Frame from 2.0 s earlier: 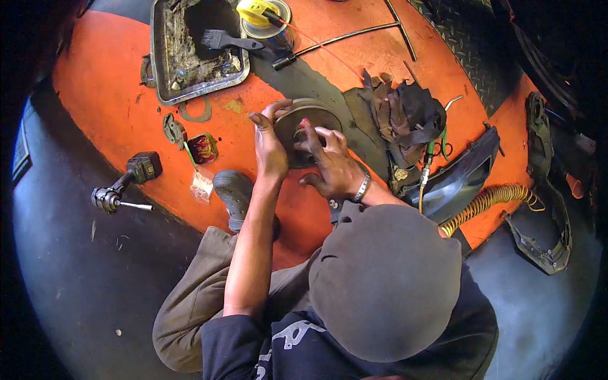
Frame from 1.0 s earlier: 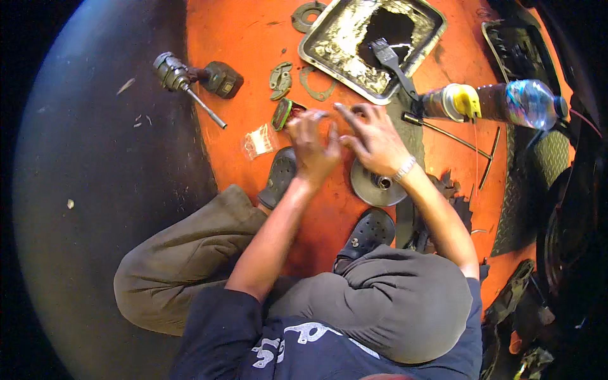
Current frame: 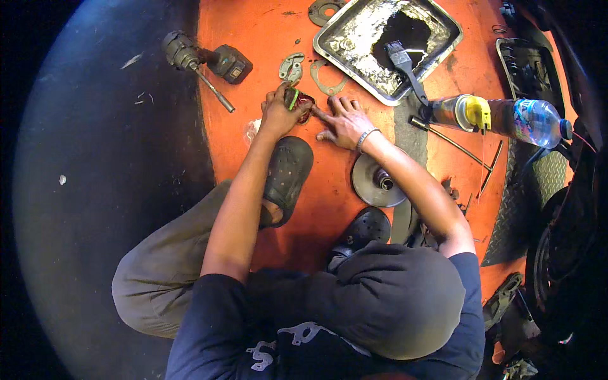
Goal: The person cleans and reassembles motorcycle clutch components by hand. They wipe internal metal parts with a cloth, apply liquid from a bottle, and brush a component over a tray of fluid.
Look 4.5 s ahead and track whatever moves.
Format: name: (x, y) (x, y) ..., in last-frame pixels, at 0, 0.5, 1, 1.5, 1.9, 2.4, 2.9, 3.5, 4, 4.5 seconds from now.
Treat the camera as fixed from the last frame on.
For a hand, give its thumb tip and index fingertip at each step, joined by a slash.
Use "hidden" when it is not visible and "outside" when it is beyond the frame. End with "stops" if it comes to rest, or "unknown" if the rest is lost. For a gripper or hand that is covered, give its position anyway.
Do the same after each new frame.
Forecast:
round metal clutch pulley: (380, 179) (380, 179) (380, 174) (387, 185) (387, 183) (387, 185) (383, 183) (378, 181) (388, 180) (410, 199)
dark dirty rag: (439, 211) (439, 211) (451, 227) (422, 233) (428, 204) (431, 205) (419, 225) (411, 226) (416, 222) (431, 223)
left hand: (310, 107)/(285, 84) (288, 101)/(276, 81) (393, 122)/(386, 130) (394, 148)/(384, 153) (403, 138)/(398, 156) (404, 142)/(400, 160) (396, 156)/(392, 159) (382, 150)/(376, 153) (384, 139)/(376, 147) (428, 174)/(419, 164)
right hand: (317, 136)/(316, 108) (315, 138)/(325, 124) (428, 206)/(438, 202) (403, 220)/(412, 205) (393, 190)/(388, 173) (397, 199)/(392, 185) (387, 217)/(388, 199) (372, 214)/(373, 202) (412, 206)/(419, 198) (414, 226)/(425, 204)

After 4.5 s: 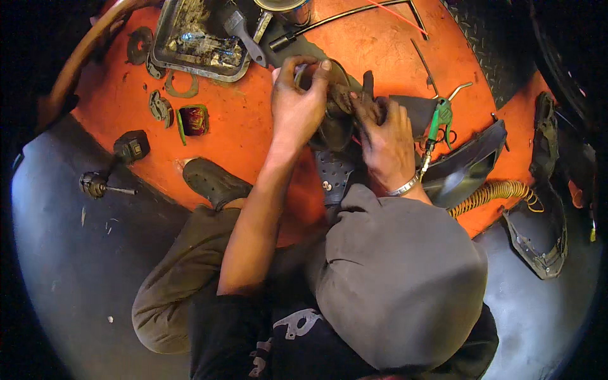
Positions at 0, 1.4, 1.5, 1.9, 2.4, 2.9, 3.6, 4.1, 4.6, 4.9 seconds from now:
round metal clutch pulley: (330, 106) (342, 105) (340, 105) (344, 111) (340, 107) (337, 110) (320, 95) (318, 92) (311, 98) (309, 101)
dark dirty rag: (380, 109) (382, 96) (380, 95) (378, 93) (390, 122) (384, 112) (370, 84) (381, 98) (384, 95) (376, 103)
left hand: (324, 67)/(312, 66) (333, 60)/(312, 54) (334, 61)/(313, 54) (343, 68)/(319, 59) (328, 68)/(307, 60) (331, 70)/(306, 61) (294, 46)/(303, 50) (292, 51)/(301, 53) (289, 56)/(284, 54) (287, 59)/(292, 57)
right hand: (366, 126)/(353, 96) (378, 118)/(362, 90) (373, 117)/(358, 87) (368, 111)/(360, 86) (395, 149)/(379, 135) (395, 111)/(397, 91) (371, 98)/(344, 75) (381, 113)/(358, 98) (367, 112)/(338, 103) (381, 86)/(361, 77)

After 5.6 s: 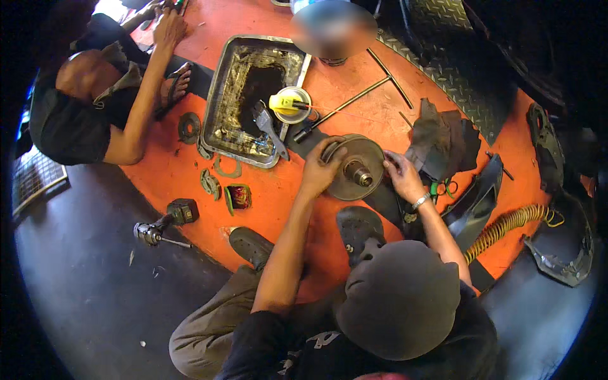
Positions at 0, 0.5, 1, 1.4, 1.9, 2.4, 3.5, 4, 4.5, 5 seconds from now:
dark dirty rag: (442, 141) (445, 139) (451, 141) (445, 185) (465, 198) (429, 211) (372, 203) (377, 206) (383, 212) (415, 185)
left hand: (344, 150)/(339, 136) (367, 134)/(354, 122) (355, 222)/(354, 196) (456, 202)/(451, 199) (447, 238)/(451, 205) (439, 216)/(436, 201) (381, 210)/(374, 208) (386, 218)/(381, 208) (378, 224)/(375, 215) (270, 223)/(271, 209)
right hand: (386, 162)/(386, 154) (409, 153)/(411, 142) (459, 142)/(461, 145) (451, 215)/(466, 189) (478, 202)/(476, 196) (436, 208)/(433, 198) (369, 182)/(366, 167) (379, 185)/(379, 171) (384, 188)/(380, 179) (458, 132)/(460, 122)

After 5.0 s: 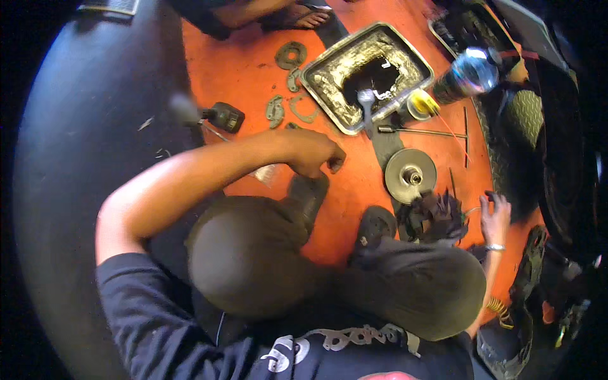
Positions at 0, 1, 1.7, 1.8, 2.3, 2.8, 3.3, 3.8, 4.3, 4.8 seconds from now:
dark dirty rag: (437, 217) (437, 217) (437, 217) (437, 217) (432, 218) (478, 270) (413, 230) (444, 225) (418, 230) (373, 217)
metal sleeve collar: hidden hidden hidden hidden hidden (489, 265) (407, 216) (393, 180) (403, 182) (392, 160)
left hand: (325, 179)/(331, 169) (286, 121)/(284, 105) (311, 108)/(307, 88) (315, 115)/(315, 99) (354, 161)/(364, 153) (350, 163)/(355, 158) (396, 223)/(415, 200) (375, 160)/(399, 179) (403, 161)/(404, 175) (396, 165)/(396, 148)
right hand: (485, 199)/(489, 194) (413, 218)/(417, 199) (453, 253)/(458, 247) (460, 251)/(465, 247) (435, 242)/(443, 232) (483, 281)/(483, 282) (410, 232)/(412, 230) (453, 241)/(467, 243) (439, 222)/(438, 208) (389, 187)/(385, 171)

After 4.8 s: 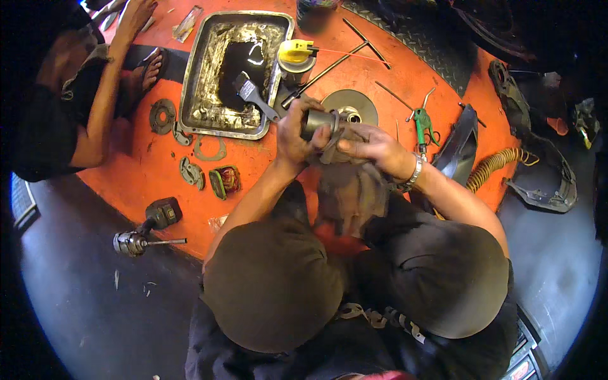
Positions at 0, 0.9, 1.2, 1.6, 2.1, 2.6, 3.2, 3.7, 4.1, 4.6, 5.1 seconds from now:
round metal clutch pulley: (350, 111) (350, 111) (350, 111) (350, 118) (336, 106) (336, 106) (353, 114) (351, 119) (351, 123) stops
dark dirty rag: (350, 185) (431, 149) (427, 132) stops
metal sleeve collar: (320, 124) (333, 142) (357, 120) (355, 122) hidden hidden hidden (351, 120) (352, 124) stops
left hand: (330, 123)/(316, 106) (344, 153)/(332, 130) (361, 131)/(357, 109) (354, 139)/(354, 113) (364, 105)/(365, 87) (361, 108)/(362, 90) (344, 92)/(348, 86) (345, 123)/(329, 98) (343, 126)/(332, 100) (332, 128)/(332, 106) (334, 127)/(335, 106)
right hand: (340, 149)/(325, 134) (450, 146)/(455, 126) (431, 166)/(424, 144) (367, 97)/(365, 97) (363, 90)/(368, 85) (364, 92)/(368, 87) (375, 93)/(374, 88) (361, 119)/(371, 104) (360, 126)/(373, 116) (356, 127)/(366, 120) (358, 130)/(374, 123)

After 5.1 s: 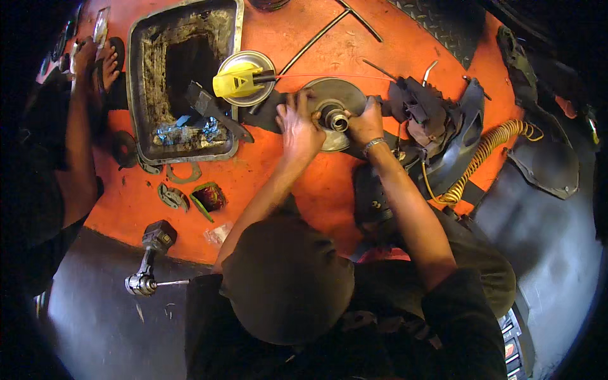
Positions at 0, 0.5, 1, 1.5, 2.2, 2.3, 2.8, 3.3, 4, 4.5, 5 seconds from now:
T-handle socket wrench: (302, 52) (302, 52) (321, 41) (361, 61) (502, 284) (491, 290) (383, 222) (359, 212) (362, 184) (364, 216) (338, 185)
T-handle socket wrench: (477, 87) (477, 87) (477, 87) (477, 87) (482, 74) (478, 69) (564, 132) (471, 218) (450, 171) (443, 179) (394, 168)
left hand: (314, 118)/(312, 94) (309, 88)/(306, 64) (312, 58)/(307, 33) (342, 63)/(343, 52) (475, 350)/(416, 291) (464, 355)/(401, 314) (364, 238)/(316, 224) (352, 198)/(311, 192) (371, 206)/(332, 210) (377, 190)/(358, 176) (344, 192)/(342, 238)
right hand: (343, 111)/(361, 101) (390, 96)/(393, 93) (461, 180)/(463, 170) (449, 226)/(451, 220) (478, 67)/(477, 73) (474, 63)/(474, 69) (591, 135)/(586, 129) (483, 159)/(461, 160) (447, 154)/(432, 178) (436, 152)/(421, 145) (402, 199)/(395, 189)

